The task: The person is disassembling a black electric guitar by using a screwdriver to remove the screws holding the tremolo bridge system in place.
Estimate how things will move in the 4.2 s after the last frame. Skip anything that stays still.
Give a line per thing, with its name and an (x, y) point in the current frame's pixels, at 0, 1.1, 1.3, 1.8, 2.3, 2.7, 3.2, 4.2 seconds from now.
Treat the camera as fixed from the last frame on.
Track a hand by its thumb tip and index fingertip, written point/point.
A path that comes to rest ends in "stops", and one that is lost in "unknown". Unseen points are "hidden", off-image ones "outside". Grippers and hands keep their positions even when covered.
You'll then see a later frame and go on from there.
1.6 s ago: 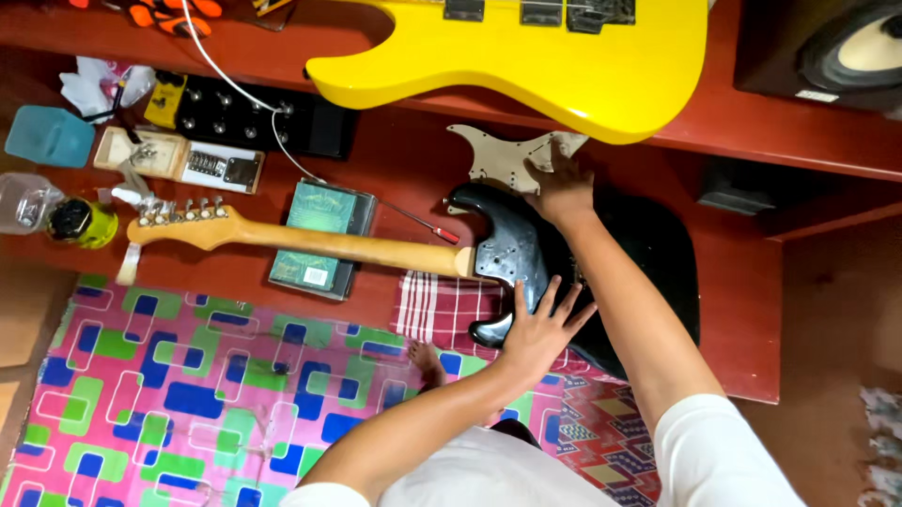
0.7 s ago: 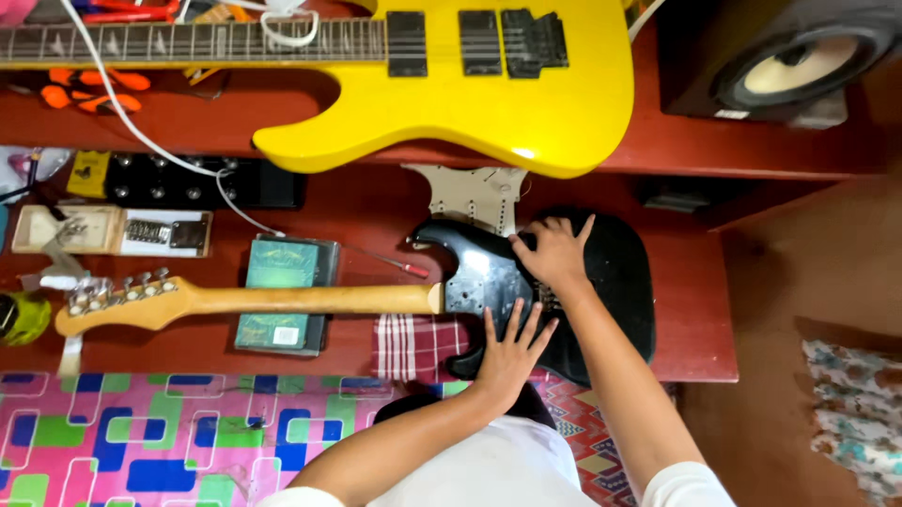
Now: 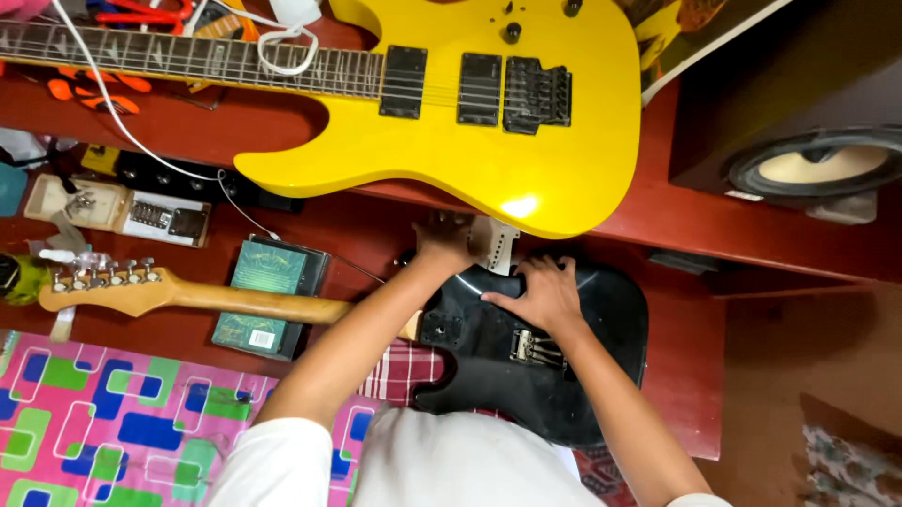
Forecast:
cream pickguard with pickups: (486, 242) (456, 228) (435, 220) (424, 219) (419, 211) stops
red-handled screwdriver: (369, 275) (369, 275) (369, 275) (369, 275) (369, 275) (384, 282) (476, 390) (615, 371)
left hand: (480, 251)/(473, 213) (466, 220)/(437, 199) (457, 213)/(435, 192) (419, 212)/(411, 195) (389, 256)/(391, 250) (382, 283)/(385, 280) (468, 395)/(486, 388) (525, 350)/(523, 349)
right hand: (483, 292)/(516, 279) (488, 299)/(520, 276) (487, 298)/(518, 275) (483, 296)/(512, 273) (484, 300)/(510, 278) (526, 341)/(528, 340) (486, 423)/(500, 378) (605, 370)/(588, 358)

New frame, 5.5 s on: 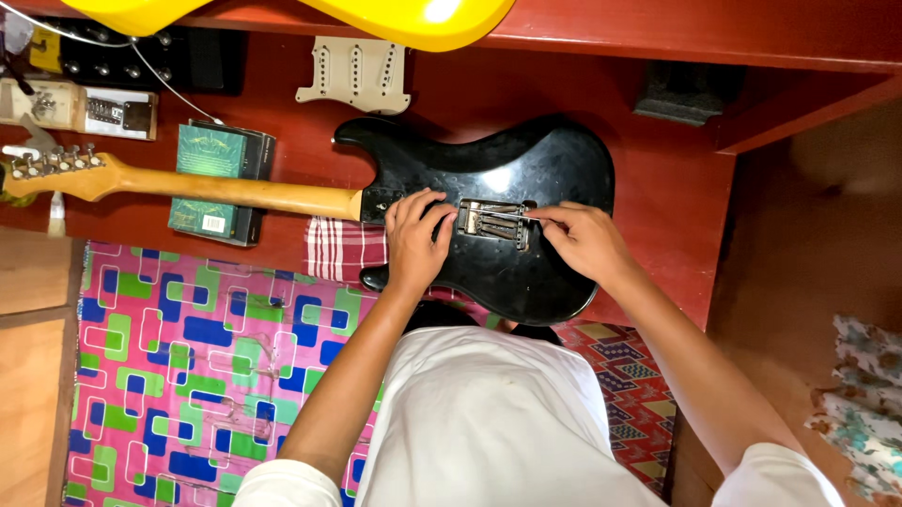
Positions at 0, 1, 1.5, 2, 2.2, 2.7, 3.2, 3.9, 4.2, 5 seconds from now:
red-handled screwdriver: (524, 215) (565, 213) (563, 219) (568, 218) (561, 224) (571, 221) (554, 227) (565, 217) stops
left hand: (453, 216)/(454, 213) (557, 226)/(557, 211) (558, 222)/(557, 219) (551, 216)/(556, 218) (552, 219)/(551, 224) (552, 215)/(555, 226) (557, 229)/(549, 232) (548, 209)/(552, 216) stops
right hand: (545, 225)/(530, 216) (559, 223)/(558, 192) (568, 225)/(566, 220) (576, 227)/(579, 222) (567, 234)/(572, 226) (581, 219)/(575, 223) (558, 223)/(566, 243) (571, 224)/(582, 218) (573, 203)/(578, 223) (568, 216)/(577, 210)

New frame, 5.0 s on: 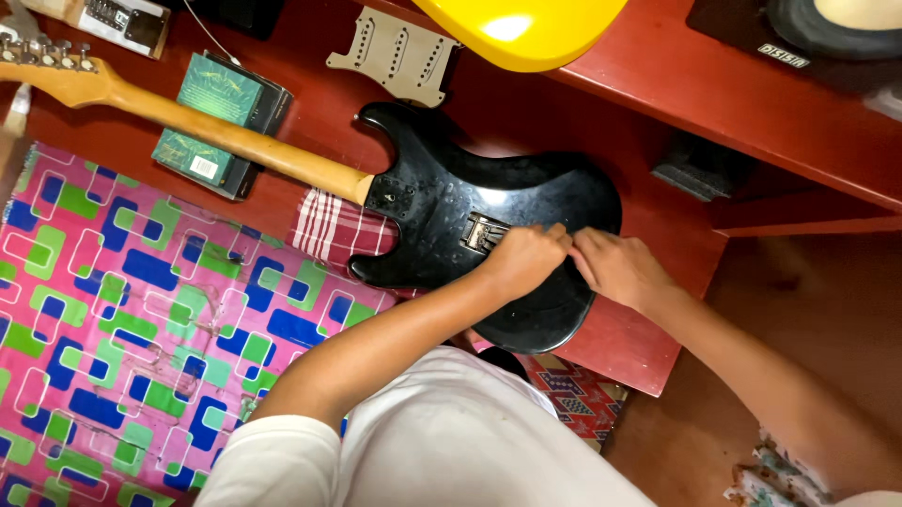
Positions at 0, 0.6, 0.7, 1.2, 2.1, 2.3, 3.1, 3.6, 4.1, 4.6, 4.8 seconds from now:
red-handled screwdriver: (567, 248) (524, 243) (523, 237) (515, 247) (516, 237) (514, 236) (545, 254) (550, 247) (544, 253) (555, 247) (557, 248)
left hand: (553, 249)/(555, 253) (465, 239)/(467, 213) (461, 239)/(464, 211) (456, 238)/(461, 212) (451, 235)/(458, 210) (473, 242)/(486, 222) (486, 228)/(483, 235) (488, 229)/(484, 235) (487, 229)/(481, 236) (559, 261)/(563, 230) (561, 259)/(559, 242)
right hand: (570, 256)/(579, 251) (537, 243)/(525, 248) (536, 248)/(524, 244) (522, 243)/(514, 252) (524, 255)/(515, 240) (531, 250)/(512, 229) (558, 259)/(560, 272) (566, 252)/(575, 263) (555, 259)/(564, 271) (564, 254)/(567, 246) (568, 255)/(566, 248)

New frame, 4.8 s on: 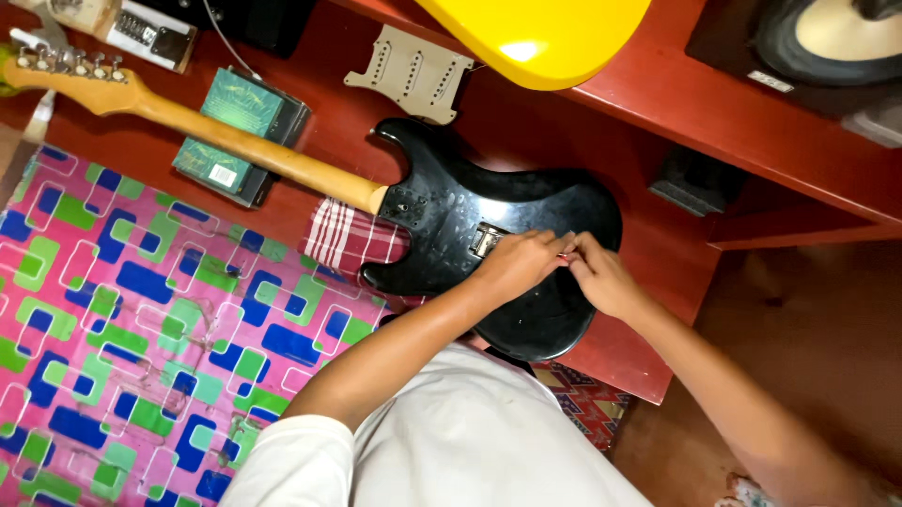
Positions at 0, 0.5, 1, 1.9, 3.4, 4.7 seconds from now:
red-handled screwdriver: (560, 255) (571, 263) (570, 271) (576, 272) (567, 274) (570, 256)
left hand: (564, 264)/(561, 249) (571, 270)/(566, 264) (568, 276)/(562, 270) (565, 258)/(565, 265) (565, 272)/(563, 269) (570, 256)/(564, 253)
right hand: (569, 262)/(567, 256) (578, 260)/(575, 280) (580, 273)/(578, 282) (580, 281)/(583, 274) (576, 273)/(570, 283) (579, 251)/(580, 277)

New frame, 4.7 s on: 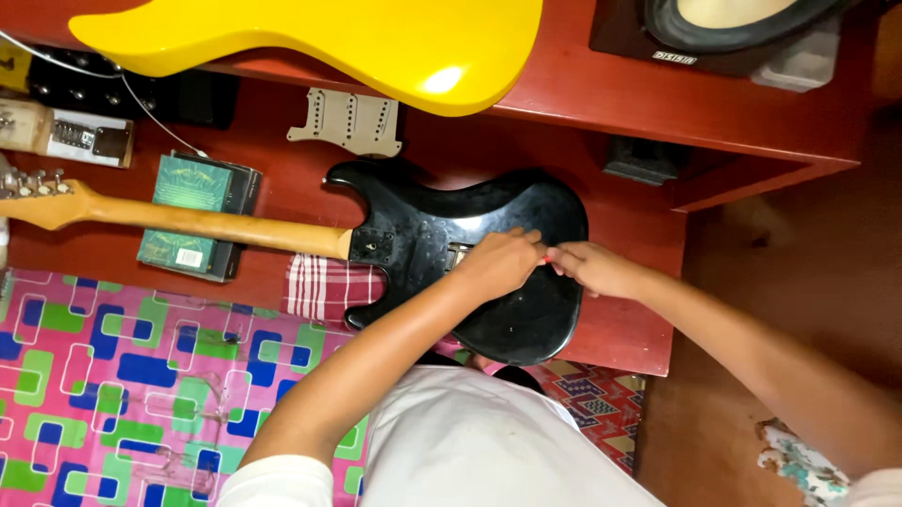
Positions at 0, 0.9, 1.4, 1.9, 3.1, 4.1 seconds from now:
red-handled screwdriver: (544, 258) (540, 253) (548, 265) (545, 265) (551, 275) (543, 279)
left hand: (543, 259)/(537, 256) (539, 263)/(535, 252) (534, 263)/(536, 262) (530, 270)/(536, 267) (538, 272)/(539, 271) (531, 278)/(531, 283)
right hand: (552, 251)/(559, 275) (544, 258)/(549, 261) (550, 275)/(556, 268) (548, 279)/(552, 291) (551, 283)/(559, 278) (547, 288)/(546, 280)

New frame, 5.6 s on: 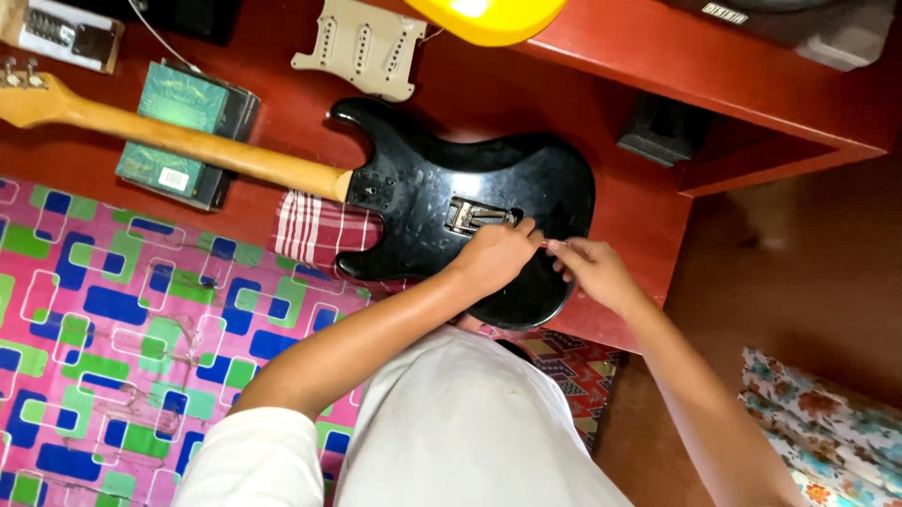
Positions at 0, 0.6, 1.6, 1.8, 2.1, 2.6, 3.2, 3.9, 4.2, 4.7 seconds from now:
red-handled screwdriver: (543, 244) (547, 252) (549, 256) (551, 245) (542, 255) (551, 256) (550, 262) (545, 269) (540, 261) (545, 262)
left hand: (526, 245)/(529, 244) (549, 246)/(537, 252) (536, 249)/(534, 260) (536, 236)/(538, 245) (531, 253)/(532, 254) (532, 245)/(538, 250) (545, 259)/(540, 263) (537, 264)/(540, 257) (528, 266)/(529, 264) (542, 269)/(538, 262)
right hand: (551, 247)/(548, 248) (550, 250)/(550, 262) (557, 254)/(550, 253) (550, 257)/(555, 249) (545, 263)/(555, 256) (555, 270)/(554, 259) stops

